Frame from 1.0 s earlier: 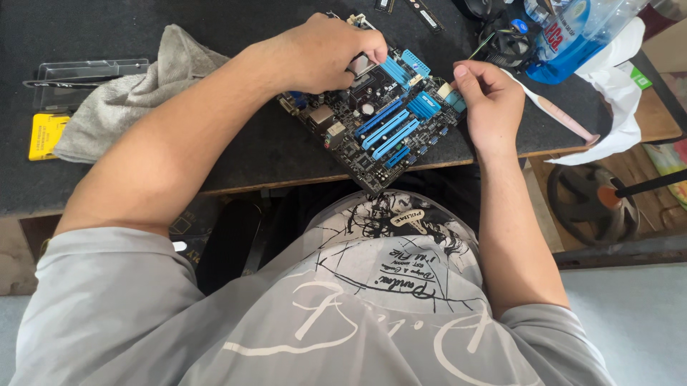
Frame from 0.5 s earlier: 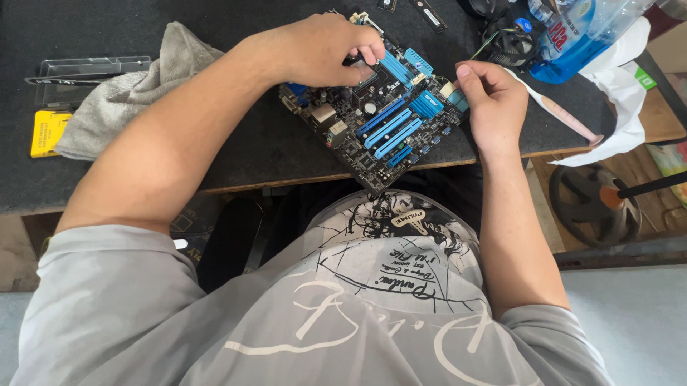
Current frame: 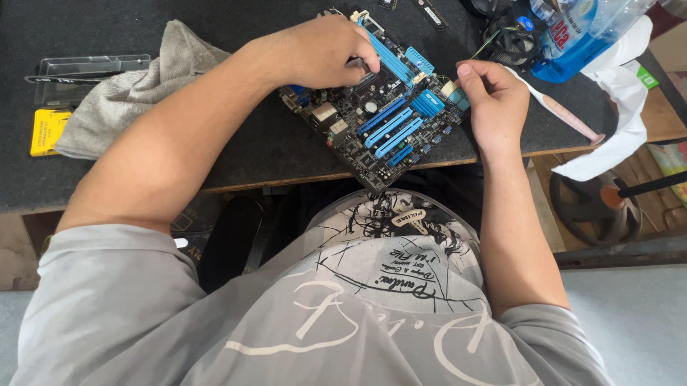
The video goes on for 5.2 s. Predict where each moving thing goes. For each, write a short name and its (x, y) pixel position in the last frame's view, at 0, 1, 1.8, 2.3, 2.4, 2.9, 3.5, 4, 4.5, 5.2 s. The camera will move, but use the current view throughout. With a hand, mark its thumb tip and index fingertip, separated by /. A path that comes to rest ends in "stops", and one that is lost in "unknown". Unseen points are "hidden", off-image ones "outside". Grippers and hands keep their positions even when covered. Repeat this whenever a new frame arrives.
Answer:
left hand: (361, 67)/(374, 73) (363, 72)/(361, 57) (358, 81)/(357, 77) (360, 75)/(363, 60) (362, 78)/(364, 59) (369, 81)/(365, 61) (367, 82)/(371, 54) (365, 81)/(357, 52) (370, 55)/(362, 58) (370, 49)/(357, 60)

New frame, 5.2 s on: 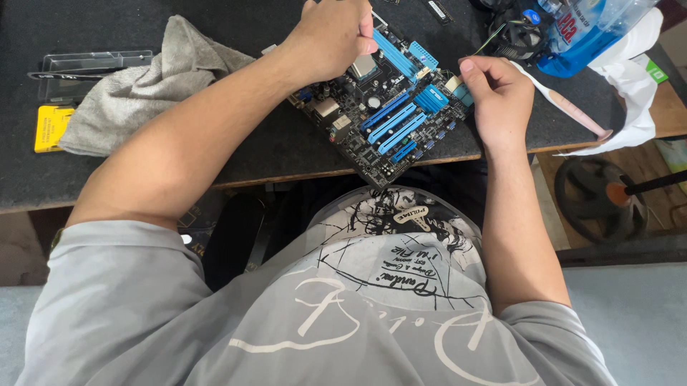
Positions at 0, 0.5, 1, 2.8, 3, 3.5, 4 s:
metal CPU socket retention bracket with lever: (360, 59) (360, 60) (360, 60) (342, 42) (340, 43) (351, 58) (352, 62)
left hand: (373, 43)/(360, 55) (374, 45)/(364, 53) (375, 47)/(347, 61) (343, 14)/(339, 17) (345, 22)/(340, 22) (343, 47)/(345, 41) (343, 47)/(347, 45)
right hand: (464, 64)/(463, 61) (464, 63)/(462, 62) (464, 64)/(462, 62) (351, 72)/(367, 59) (350, 65)/(364, 61) (354, 61)/(355, 62) (367, 74)/(356, 55)

